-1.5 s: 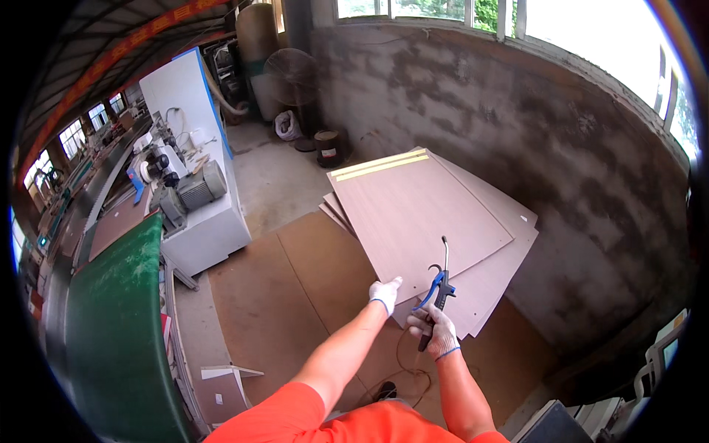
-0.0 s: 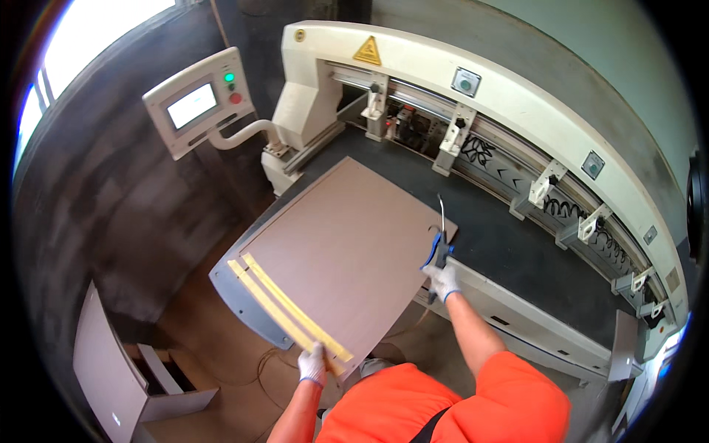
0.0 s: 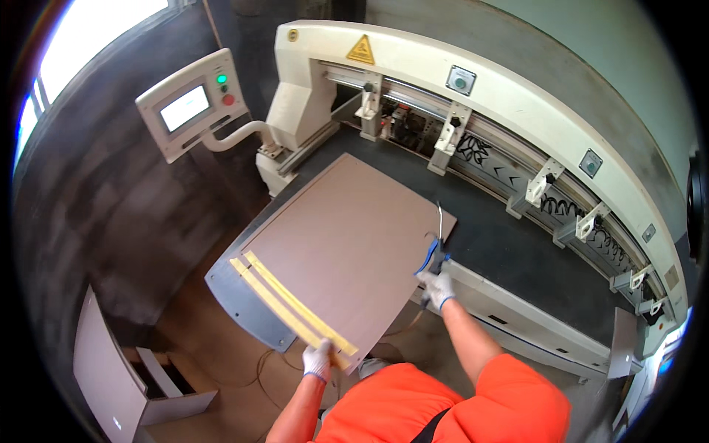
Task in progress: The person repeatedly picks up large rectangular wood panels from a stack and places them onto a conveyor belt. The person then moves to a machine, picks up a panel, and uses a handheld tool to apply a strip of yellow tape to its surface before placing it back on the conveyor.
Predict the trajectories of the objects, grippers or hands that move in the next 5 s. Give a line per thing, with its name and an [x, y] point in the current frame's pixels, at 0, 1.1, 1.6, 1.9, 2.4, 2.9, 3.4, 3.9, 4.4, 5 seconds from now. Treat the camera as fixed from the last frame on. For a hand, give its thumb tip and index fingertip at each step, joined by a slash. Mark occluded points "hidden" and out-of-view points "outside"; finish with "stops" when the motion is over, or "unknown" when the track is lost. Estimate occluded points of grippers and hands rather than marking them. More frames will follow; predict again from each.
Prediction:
wood panel with two yellow strips: [341, 257] [377, 207] [358, 226] [358, 226] hidden hidden hidden hidden hidden hidden
blue and black air blow gun with hose: [435, 256] [471, 134] [375, 188] [279, 364] [182, 341] outside hidden hidden hidden hidden
left hand: [326, 340]/[328, 341] [372, 288]/[373, 292] [304, 382]/[307, 384] [292, 439]/[297, 440] outside outside unknown
right hand: [419, 275]/[422, 277] [468, 156]/[478, 153] [383, 216]/[387, 214] [293, 376]/[295, 364] [207, 359]/[196, 350] outside unknown

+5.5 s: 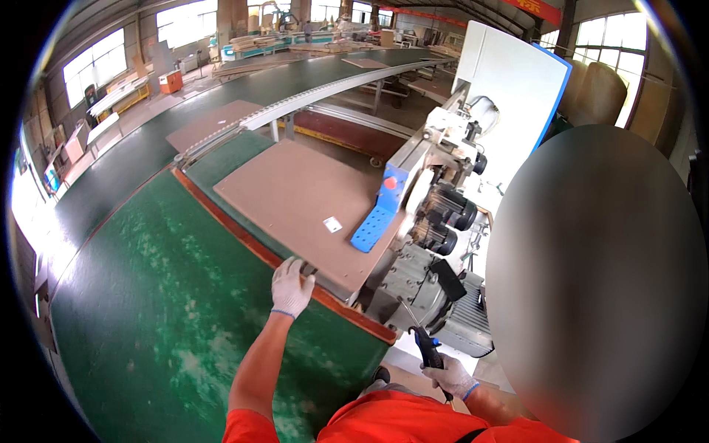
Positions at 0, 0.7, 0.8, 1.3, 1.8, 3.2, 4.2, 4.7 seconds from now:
blue and black air blow gun with hose: [427, 347] [468, 377] [460, 371] [473, 363] [533, 439] [557, 298] [551, 233] [557, 240]
brown wood panel with white label: [308, 208] [298, 244] [288, 251] [273, 268] hidden hidden hidden hidden
left hand: [310, 278]/[298, 261] [350, 221]/[343, 206] [334, 221]/[327, 205] [310, 227]/[300, 222] [364, 320]/[351, 318] [588, 166]/[589, 162] [613, 214]/[626, 217] [611, 214]/[624, 216]
right hand: [425, 372]/[426, 368] [462, 395]/[462, 392] [457, 390]/[458, 388] [475, 382]/[476, 380] outside [555, 297]/[552, 303] [549, 225]/[545, 230] [554, 232]/[552, 238]

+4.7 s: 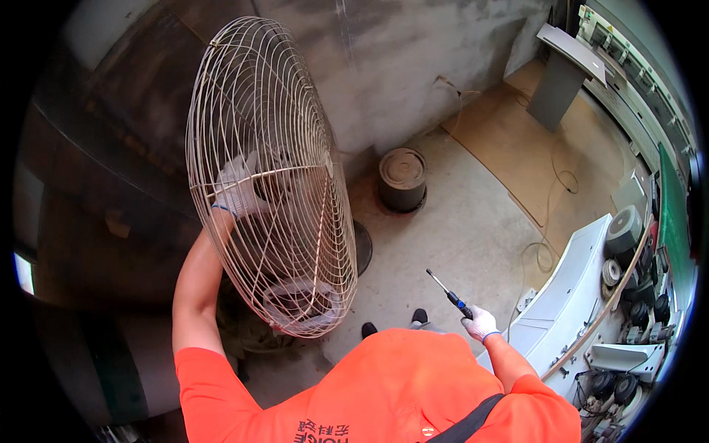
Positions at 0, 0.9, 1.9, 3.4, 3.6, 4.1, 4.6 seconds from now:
blue and black air blow gun with hose: [459, 303] [475, 299] [561, 241] [645, 190] [646, 173] [651, 139] [637, 99]
left hand: [271, 207]/[252, 153] [297, 207]/[282, 155] [381, 249]/[367, 229] [624, 131]/[622, 132] [638, 126]/[636, 128] [631, 104]/[628, 107] [612, 83]/[612, 82]
right hand: [464, 320]/[466, 313] [476, 316]/[479, 307] [558, 254]/[560, 251] [641, 183]/[639, 185] [642, 168]/[640, 170] [648, 138]/[648, 140] [636, 99]/[636, 104]

